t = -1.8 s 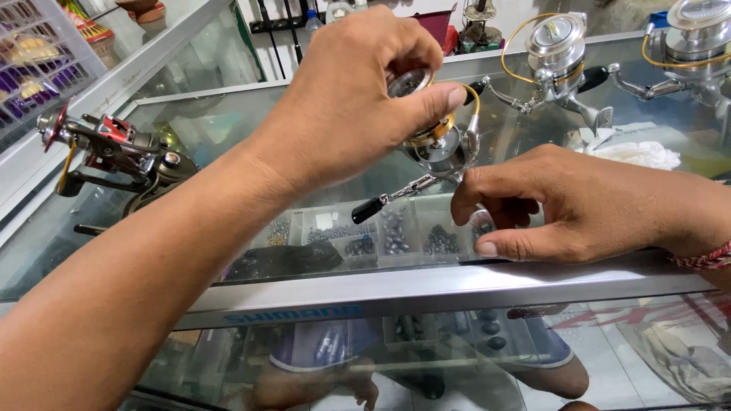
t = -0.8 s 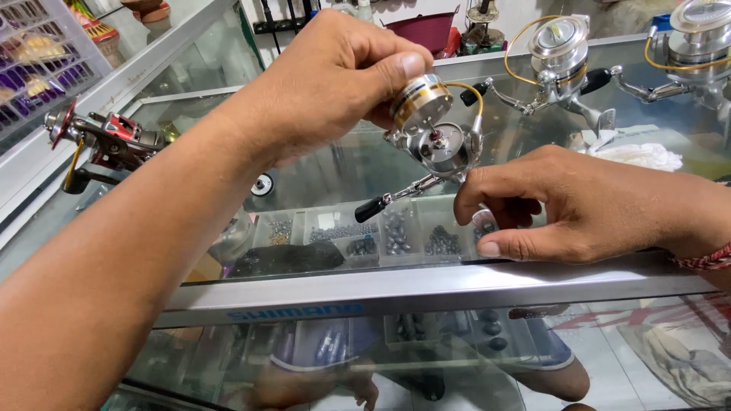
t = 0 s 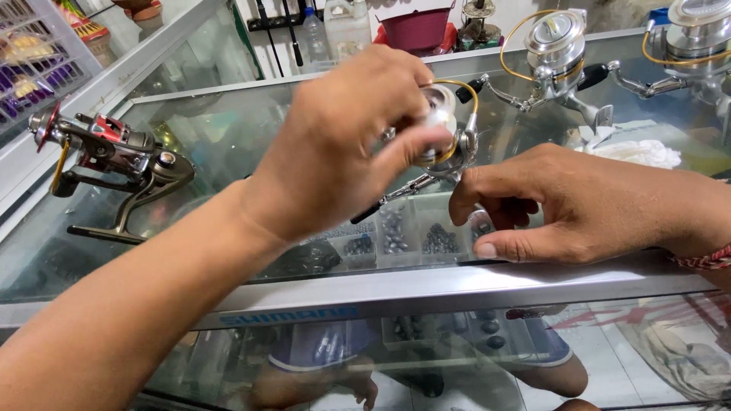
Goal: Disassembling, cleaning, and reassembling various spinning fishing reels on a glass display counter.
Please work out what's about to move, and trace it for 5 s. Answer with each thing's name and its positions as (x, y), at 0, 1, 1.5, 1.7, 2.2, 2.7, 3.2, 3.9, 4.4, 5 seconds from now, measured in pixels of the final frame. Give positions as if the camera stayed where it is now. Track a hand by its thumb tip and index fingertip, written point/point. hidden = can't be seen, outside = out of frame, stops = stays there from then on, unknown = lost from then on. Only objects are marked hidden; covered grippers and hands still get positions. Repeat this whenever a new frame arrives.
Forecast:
small silver spinning reel with gold bail: (448, 151) (448, 150) (447, 149) (447, 149) (449, 150) (449, 149) (448, 150) (452, 152) (452, 155) (439, 163)
silver spool with gold band: (435, 118) (429, 117) (429, 115) (429, 115) (432, 118) (434, 117) (428, 118) (431, 120) (436, 126) (429, 134)
left hand: (451, 135)/(412, 124) (438, 135)/(426, 103) (436, 126)/(416, 119) (433, 127)/(416, 120) (431, 131)/(419, 116) (427, 136)/(428, 109) (421, 181)/(423, 110) (427, 196)/(427, 109) (422, 173)/(435, 116) (430, 208)/(439, 62)
right hand: (477, 251)/(467, 234) (477, 251)/(466, 234) (479, 252)/(462, 232) (478, 251)/(463, 233) (478, 253)/(462, 231) (479, 252)/(464, 231) (477, 252)/(462, 230) (480, 251)/(463, 231) (483, 246)/(486, 238) (519, 216)/(486, 207)

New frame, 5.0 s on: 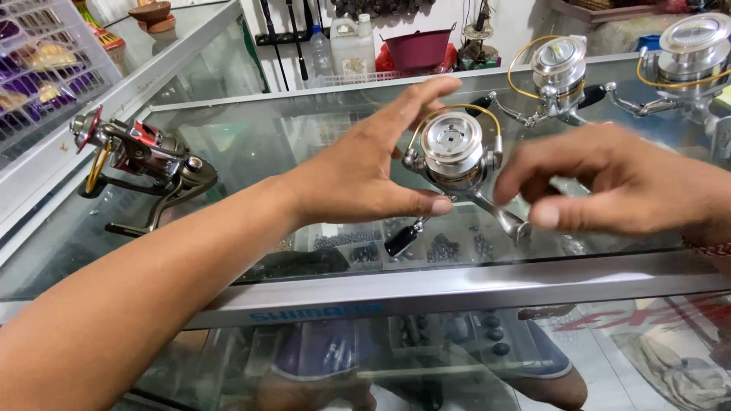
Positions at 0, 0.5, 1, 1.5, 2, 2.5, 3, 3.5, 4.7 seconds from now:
small silver spinning reel with gold bail: (459, 171) (450, 169) (446, 162) stops
round silver and black drag knob: (277, 191) (277, 191) (277, 191) (277, 191) (277, 191) (277, 191) (286, 189) (294, 187) (476, 134)
left hand: (450, 212)/(459, 83) (459, 195)/(455, 116) (441, 189)/(441, 148) (441, 192)/(454, 154) (442, 193)/(454, 153) (444, 196)/(456, 159) (357, 164)/(372, 118) (242, 181)/(265, 199) (488, 155)/(475, 79)
right hand: (530, 219)/(498, 212) (457, 169)/(422, 116) (485, 139)/(461, 104) (502, 140)/(438, 107) (478, 152)/(435, 118) (525, 92)/(492, 127) (510, 109)/(477, 116) (515, 122)/(478, 117) (488, 146)/(493, 107)

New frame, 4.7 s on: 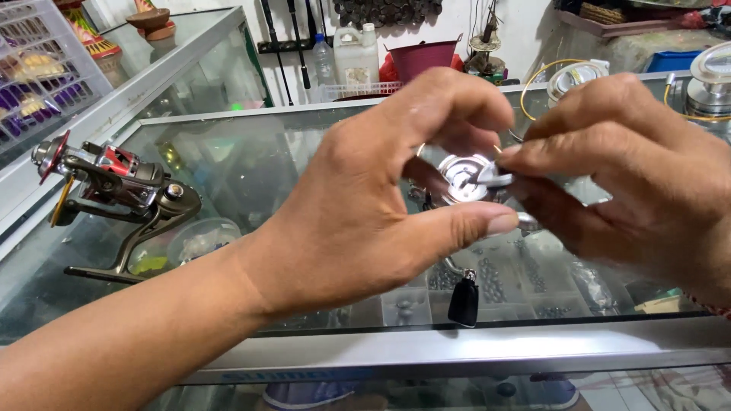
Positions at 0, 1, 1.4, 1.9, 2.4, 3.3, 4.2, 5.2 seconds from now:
small silver spinning reel with gold bail: (457, 196) (457, 211) (455, 211) (450, 215) stops
silver spool with gold band: (465, 183) (466, 193) (465, 191) (459, 195) (459, 200) (460, 196) (462, 193) (455, 198)
round silver and black drag knob: (493, 176) (484, 173) (484, 179) (470, 186) (460, 199) (470, 198) (472, 191) (464, 198)
left hand: (514, 221)/(501, 130) (484, 240)/(481, 139) (475, 248)/(481, 206) (471, 252)/(460, 221) (471, 253)/(452, 219) (465, 249)/(456, 219) (466, 245)/(464, 209) (464, 246)/(452, 218)
right hand: (507, 193)/(516, 151) (496, 178)/(525, 184) (504, 191)/(529, 188) (494, 195)/(508, 192) (493, 210)/(462, 194) (506, 187)/(471, 194) (480, 184)/(469, 179) (472, 201)/(470, 199)

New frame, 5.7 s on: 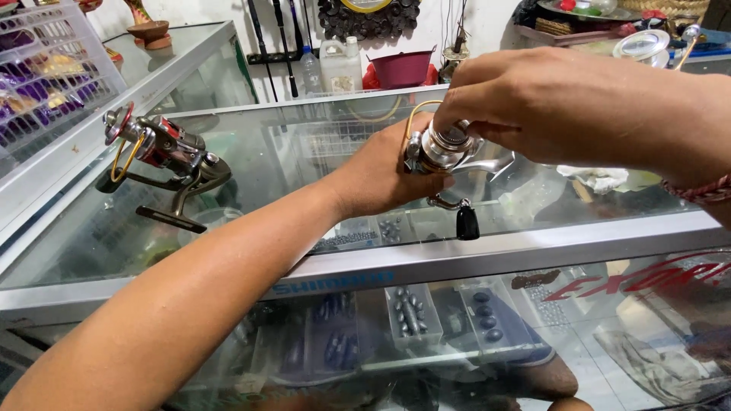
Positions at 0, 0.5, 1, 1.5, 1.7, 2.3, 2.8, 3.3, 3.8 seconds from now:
left hand: (453, 178)/(454, 136) (453, 180)/(452, 143) (450, 179)/(452, 144) (452, 178)/(452, 145) (454, 179)/(454, 144) (452, 179)/(445, 151) (455, 173)/(456, 144) (444, 176)/(450, 141) (440, 176)/(455, 125)
right hand: (472, 135)/(443, 132) (460, 113)/(470, 111) (444, 124)/(498, 135) (441, 124)/(500, 144) (458, 123)/(460, 117) (455, 134)/(481, 124) (468, 137)/(447, 123) (472, 145)/(455, 132) (454, 148)/(459, 127)

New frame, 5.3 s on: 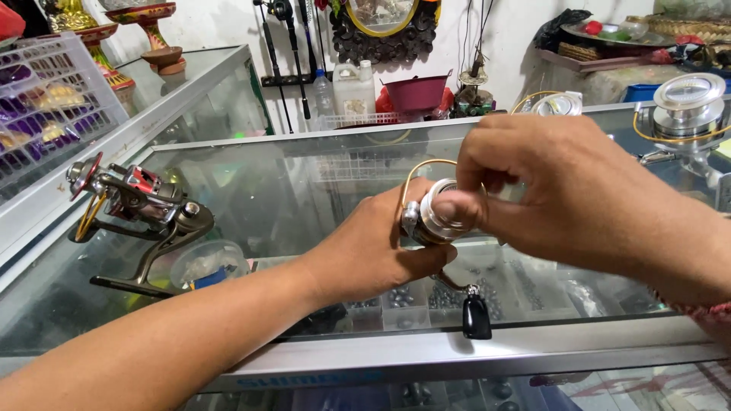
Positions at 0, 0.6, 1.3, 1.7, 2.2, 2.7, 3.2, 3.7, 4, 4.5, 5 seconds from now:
left hand: (447, 255)/(437, 225) (444, 253)/(436, 224) (448, 256)/(456, 210) (438, 248)/(444, 179) (438, 243)/(435, 190) (439, 242)/(439, 185) (436, 244)/(436, 186) (438, 244)/(439, 187) (438, 244)/(437, 184) (440, 240)/(440, 190) (439, 241)/(440, 183)
right hand: (444, 204)/(480, 201) (478, 204)/(446, 199) (477, 207)/(451, 190) (481, 176)/(443, 190) (480, 184)/(438, 202) (441, 209)/(416, 176) (477, 183)/(436, 203) (450, 197)/(455, 180) (484, 187)/(450, 213) (447, 196)/(477, 193) (480, 186)/(438, 190)

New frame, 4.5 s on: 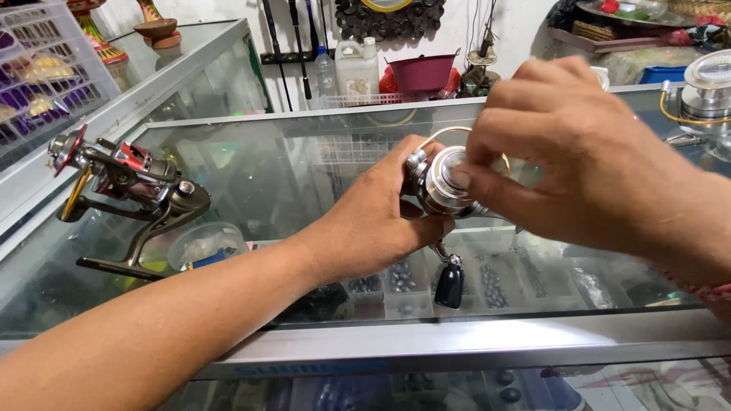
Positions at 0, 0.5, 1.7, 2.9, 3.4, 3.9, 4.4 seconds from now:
small silver spinning reel with gold bail: (443, 198) (445, 198) (410, 174) (508, 131) stops
silver spool with gold band: (452, 180) (454, 181) (410, 153) (507, 112) stops
round silver and black drag knob: (458, 172) (460, 174) (411, 146) (505, 105) stops
red and gunmetal spinning reel: (135, 179) (135, 179) (135, 179) (184, 184) (394, 174) (403, 174) (402, 179)
left hand: (450, 224)/(451, 171) (449, 226)/(451, 164) (393, 217)/(405, 108) (205, 182)/(188, 133) (431, 187)/(393, 106) (362, 121)/(386, 122) (366, 121)/(364, 130)
right hand: (459, 177)/(492, 174) (496, 166)/(450, 171) (478, 217)/(454, 224) (509, 195)/(507, 192) (513, 192)/(513, 178) (479, 153)/(536, 156) (409, 239)/(397, 142)

